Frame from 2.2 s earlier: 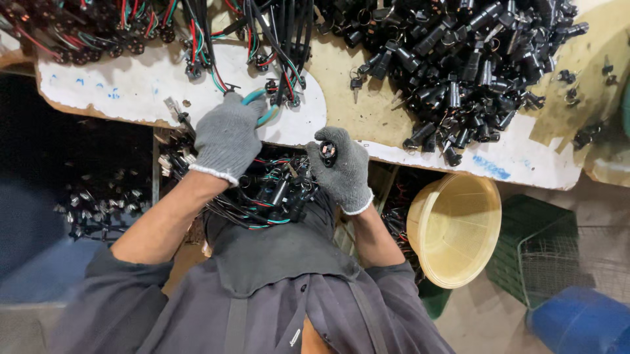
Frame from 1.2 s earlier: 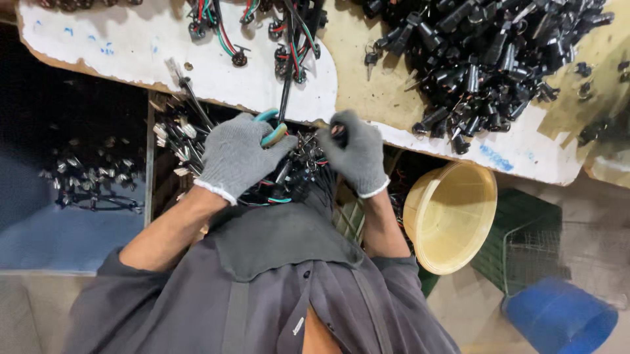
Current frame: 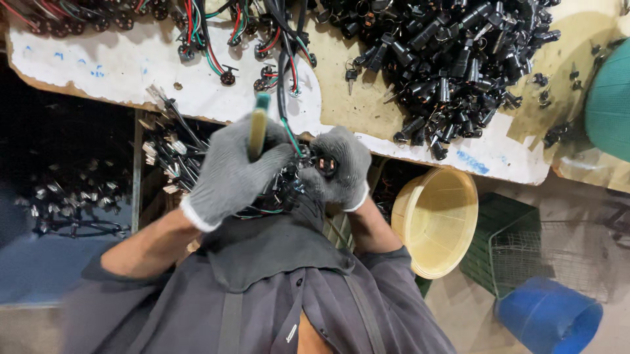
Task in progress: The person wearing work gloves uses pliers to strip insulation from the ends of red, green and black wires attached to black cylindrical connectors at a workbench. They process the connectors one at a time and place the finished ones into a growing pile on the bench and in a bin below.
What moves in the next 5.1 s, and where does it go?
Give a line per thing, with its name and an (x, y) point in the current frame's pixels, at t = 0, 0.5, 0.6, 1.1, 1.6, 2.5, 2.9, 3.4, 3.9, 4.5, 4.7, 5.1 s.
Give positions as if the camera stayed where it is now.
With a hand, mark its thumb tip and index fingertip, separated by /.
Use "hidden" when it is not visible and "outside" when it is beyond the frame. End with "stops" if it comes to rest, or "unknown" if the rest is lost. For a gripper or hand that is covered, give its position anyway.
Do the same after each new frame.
pliers with teal and yellow handles: (258, 128) (264, 123) (94, 89) (315, 131) (289, 106) (296, 101) (290, 116) (277, 119) (287, 134) (298, 94) outside (270, 45)
black lock cylinder: (326, 164) (309, 157) hidden hidden hidden hidden hidden hidden hidden hidden hidden hidden
black cable with colored wires: (282, 103) (295, 106) (296, 119) hidden hidden hidden hidden hidden hidden hidden hidden hidden
black lock cylinder: hidden hidden hidden hidden hidden (351, 146) (325, 153) (318, 155) (318, 154) (333, 131) hidden hidden
black cable with colored wires: hidden hidden hidden hidden hidden (270, 51) (282, 64) (282, 76) (287, 82) (315, 127) (289, 124) hidden
left hand: (294, 152)/(290, 145) (290, 145)/(281, 137) (235, 142)/(225, 125) (320, 133)/(327, 117) (277, 103)/(269, 104) (286, 111)/(290, 104) (313, 141)/(317, 127) (303, 139)/(309, 124) (303, 150)/(312, 129) (305, 102)/(313, 83) (217, 22)/(212, 20) (265, 47)/(245, 43)
right hand: (301, 167)/(314, 143) (283, 177)/(290, 147) (272, 175)/(293, 155) (284, 230)/(270, 203) (289, 37)/(287, 9) (336, 141)/(335, 144) (299, 190)/(311, 131) (299, 187)/(306, 128) (288, 166)/(290, 131) (318, 134)/(325, 117) (314, 172)/(309, 159) (287, 224)/(281, 205)

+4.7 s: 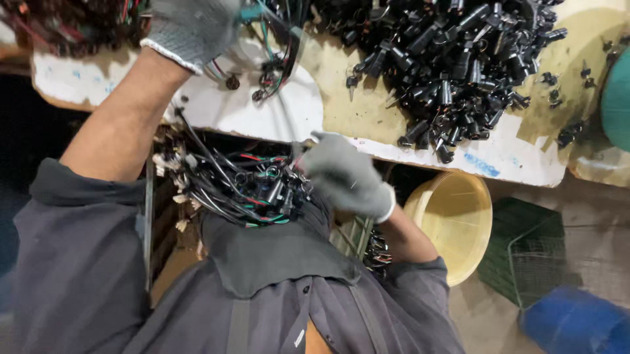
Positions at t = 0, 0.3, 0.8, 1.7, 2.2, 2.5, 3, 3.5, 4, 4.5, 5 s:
pliers with teal and yellow handles: (250, 14) (273, 61) (283, 142) (277, 114) (275, 104) (272, 102) (259, 98) (277, 129) (295, 283) (227, 92) (221, 90)
black cable with colored wires: hidden (291, 44) (304, 84) hidden hidden hidden hidden hidden hidden hidden hidden
black lock cylinder: hidden hidden hidden hidden hidden (359, 78) (325, 141) (317, 160) hidden hidden hidden
black cable with colored wires: hidden hidden hidden (294, 76) (294, 66) (291, 70) (310, 92) (311, 110) (265, 145) hidden hidden
left hand: (224, 41)/(220, 40) (268, 63)/(250, 60) (289, 158)/(285, 148) (268, 121)/(279, 116) (272, 114)/(281, 105) (270, 115)/(280, 103) (293, 127)/(299, 107) (299, 149)/(309, 130) (313, 265)/(323, 257) (260, 99)/(240, 92) (240, 106)/(229, 82)
right hand: (315, 178)/(310, 166) (290, 228)/(284, 210) (310, 109)/(301, 116) (581, 44)/(579, 40) (366, 80)/(368, 73) (366, 72)/(369, 66) (310, 147)/(313, 118) (290, 184)/(295, 134) (284, 207)/(290, 195) (360, 96)/(353, 83) (408, 73)/(402, 59)

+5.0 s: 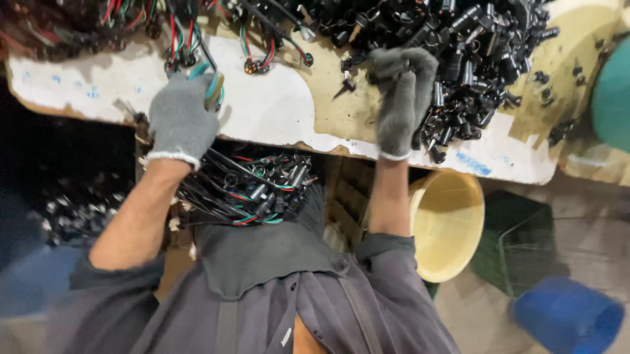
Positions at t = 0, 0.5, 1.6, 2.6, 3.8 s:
pliers with teal and yellow handles: (209, 87) (247, 130) (251, 39) (261, 107) (265, 124)
black lock cylinder: (389, 74) (304, 157) hidden hidden hidden
black cable with colored wires: (207, 54) (282, 117) hidden hidden hidden
black cable with colored wires: hidden hidden hidden (255, 70) (271, 83)
left hand: (229, 103)/(217, 78) (269, 156)/(275, 134) (274, 59)/(251, 52) (264, 121)/(256, 112) (294, 151)/(292, 119)
right hand: (400, 73)/(394, 58) (279, 185)/(292, 141) (291, 161)/(289, 141) (342, 2)/outside (272, 174)/(287, 142)

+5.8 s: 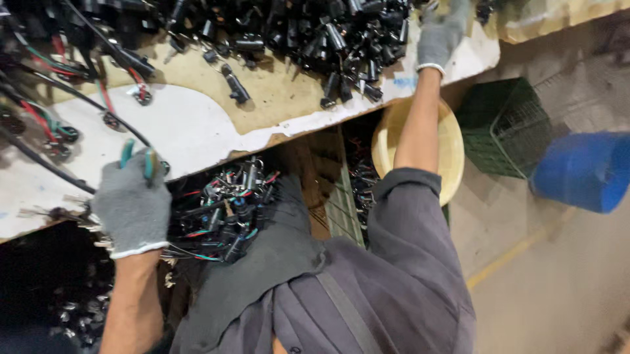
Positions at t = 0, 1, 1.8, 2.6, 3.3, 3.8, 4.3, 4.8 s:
pliers with teal and yellow handles: (139, 160) (82, 175) (182, 162) (59, 249) (104, 112) (112, 113) (108, 134) (127, 142)
black lock cylinder: hidden (276, 103) (254, 163) hidden hidden hidden hidden hidden
black cable with colored wires: (103, 110) (91, 114) (189, 117) (185, 141) hidden hidden hidden hidden
black lock cylinder: hidden hidden hidden hidden (141, 58) (193, 42) (179, 83) (167, 121)
black cable with colored wires: hidden hidden hidden hidden (102, 65) (84, 57) hidden hidden
black cable with colored wires: hidden hidden hidden hidden hidden (123, 12) (119, 32) (116, 53)
left hand: (158, 160)/(149, 158) (131, 165)/(111, 127) (218, 171)/(208, 140) (164, 216)/(148, 197) (131, 117)/(122, 112) (139, 125)/(114, 122) (139, 143)/(126, 133) (130, 104)/(122, 98)
right hand: outside (263, 118)/(277, 76) (238, 181)/(244, 149) (220, 213)/(226, 185) (118, 70)/(135, 52) (157, 50)/(169, 25) (147, 93)/(134, 53) (145, 131)/(155, 111)

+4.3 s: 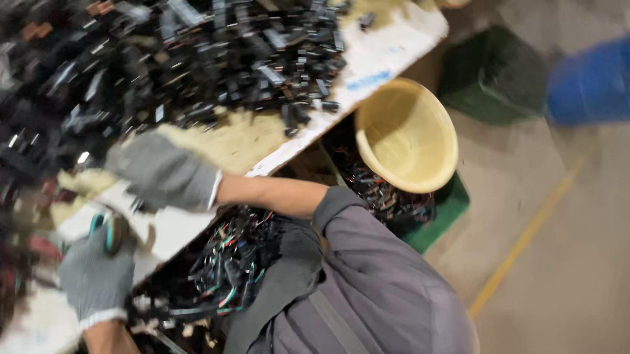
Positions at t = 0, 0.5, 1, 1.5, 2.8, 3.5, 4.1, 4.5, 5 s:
pliers with teal and yellow handles: (106, 232) (121, 235) (138, 238) (159, 242) (4, 254) (154, 224) (147, 218) (132, 229) (153, 277)
black lock cylinder: (145, 170) (146, 206) (181, 214) (218, 222) hidden hidden hidden hidden hidden
black cable with colored wires: (83, 147) (85, 166) (148, 201) (148, 201) (135, 204) (121, 155) stops
black lock cylinder: hidden hidden hidden hidden hidden hidden (222, 155) (215, 210) (211, 253)
black cable with colored wires: hidden hidden hidden hidden hidden (108, 218) (89, 214) (75, 219) (149, 230)
left hand: (135, 230)/(121, 225) (115, 200)/(108, 197) (119, 252)/(112, 244) (195, 244)/(179, 224) (53, 232)/(49, 241) (165, 229)/(157, 224) (148, 231)/(146, 219) (147, 226)/(133, 215) (182, 262)/(169, 249)
right hand: (118, 190)/(95, 164) (129, 221)/(133, 201) (180, 245)/(182, 228) (221, 262)/(186, 223) (142, 205)/(144, 198) (210, 125)/(204, 106) (222, 153)/(211, 153) (200, 223)/(204, 205) (210, 286)/(189, 248)

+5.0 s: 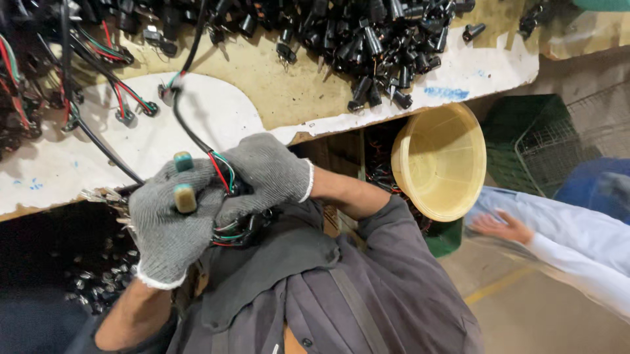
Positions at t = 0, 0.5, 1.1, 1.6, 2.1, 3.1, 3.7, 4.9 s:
pliers with teal and yellow handles: (184, 185) (13, 282) (231, 328) (167, 100) (220, 118) (172, 115) (45, 240) (161, 101)
black cable with colored wires: (195, 41) (195, 41) (195, 41) (213, 60) (237, 56) (217, 76) (240, 122) hidden
black cable with colored wires: (195, 138) (202, 152) (168, 187) hidden hidden hidden hidden hidden
black lock cylinder: hidden hidden hidden hidden (358, 51) (269, 144) hidden hidden
black cable with colored wires: hidden hidden hidden hidden hidden hidden (64, 100) (109, 76)
left hand: (215, 183)/(210, 165) (90, 275)/(109, 244) (258, 291)/(266, 285) (187, 105)/(183, 101) (205, 116)/(208, 109) (212, 144)/(216, 119) (181, 227)/(167, 197) (190, 112)/(171, 110)
right hand: (227, 218)/(220, 172) (235, 247)/(239, 212) (232, 229)/(229, 210) (279, 129)/(291, 102) (348, 54)/(362, 40) (243, 165)/(258, 136) (244, 199)/(238, 167) (276, 83)/(260, 70)

